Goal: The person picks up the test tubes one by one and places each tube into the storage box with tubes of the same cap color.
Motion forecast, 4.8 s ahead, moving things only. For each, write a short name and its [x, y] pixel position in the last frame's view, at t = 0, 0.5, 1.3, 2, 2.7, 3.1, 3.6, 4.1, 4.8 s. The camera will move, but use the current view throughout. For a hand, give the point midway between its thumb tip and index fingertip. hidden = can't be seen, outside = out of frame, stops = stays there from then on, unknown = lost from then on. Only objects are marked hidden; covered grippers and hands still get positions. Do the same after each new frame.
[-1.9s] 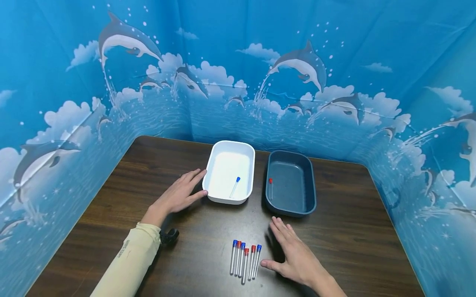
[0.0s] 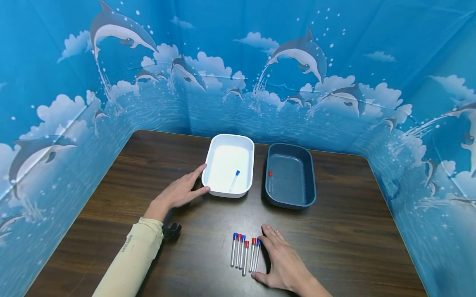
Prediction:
clear test tube with blue cap: [257, 255] [259, 253] [260, 214] [250, 184] [240, 176] [236, 177] [232, 177] stops
right hand: [248, 255] [251, 252] [253, 213] [245, 183] [235, 175] [230, 176] [226, 176] [224, 179] [223, 181]

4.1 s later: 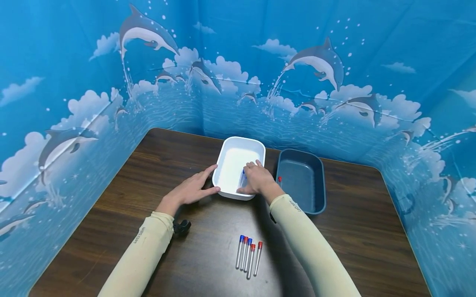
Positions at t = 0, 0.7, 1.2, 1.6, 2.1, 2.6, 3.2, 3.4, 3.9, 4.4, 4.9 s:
right hand: [235, 180] [234, 183] [233, 183] [233, 181] [232, 177] [235, 177] [248, 185] [250, 194] [246, 232] [240, 252] [238, 253]

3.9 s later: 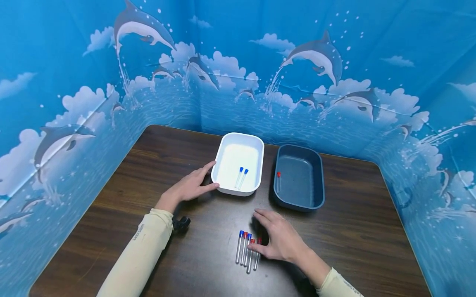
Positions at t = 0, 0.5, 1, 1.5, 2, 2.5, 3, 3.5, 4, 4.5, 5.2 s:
clear test tube with blue cap: [247, 250] [247, 250] [246, 249] [247, 249] [249, 233] [254, 198] [252, 181] [247, 173] [242, 172] [237, 172] [236, 174]
right hand: [245, 229] [239, 248] [238, 249] [239, 249] [243, 230] [248, 197] [247, 180] [241, 172] unknown

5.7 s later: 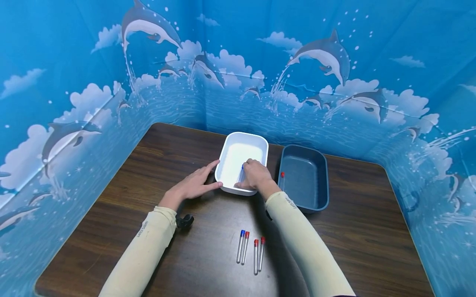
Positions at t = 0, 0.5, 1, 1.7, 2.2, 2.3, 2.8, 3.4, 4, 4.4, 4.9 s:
right hand: [234, 176] [234, 177] [234, 177] [234, 177] [236, 174] [236, 173] [239, 173] [242, 190] [237, 220] [234, 237] [233, 244]

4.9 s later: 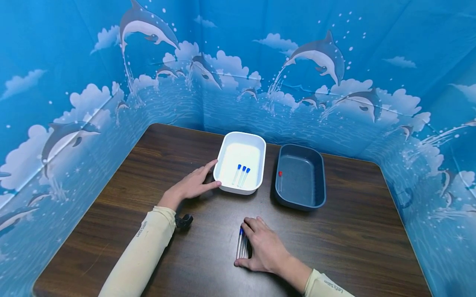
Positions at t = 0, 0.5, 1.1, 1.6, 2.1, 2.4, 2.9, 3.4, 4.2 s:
clear test tube with blue cap: [239, 243] [240, 244] [239, 244] [242, 235] [248, 218] [251, 206] [252, 190] [250, 181] [245, 174]
right hand: [232, 242] [232, 244] [232, 243] [236, 234] [241, 217] [245, 205] [246, 189] [244, 180] [239, 173]

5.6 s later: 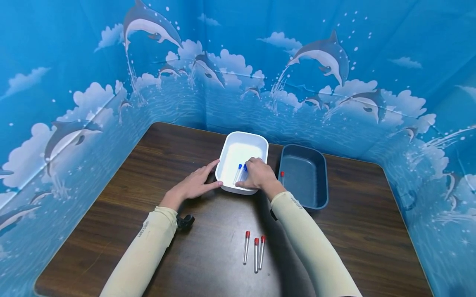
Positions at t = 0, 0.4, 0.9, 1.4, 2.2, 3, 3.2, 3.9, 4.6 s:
right hand: [235, 174] [234, 175] [234, 176] [233, 176] [233, 176] [237, 171] [241, 170] [271, 174] [305, 189]

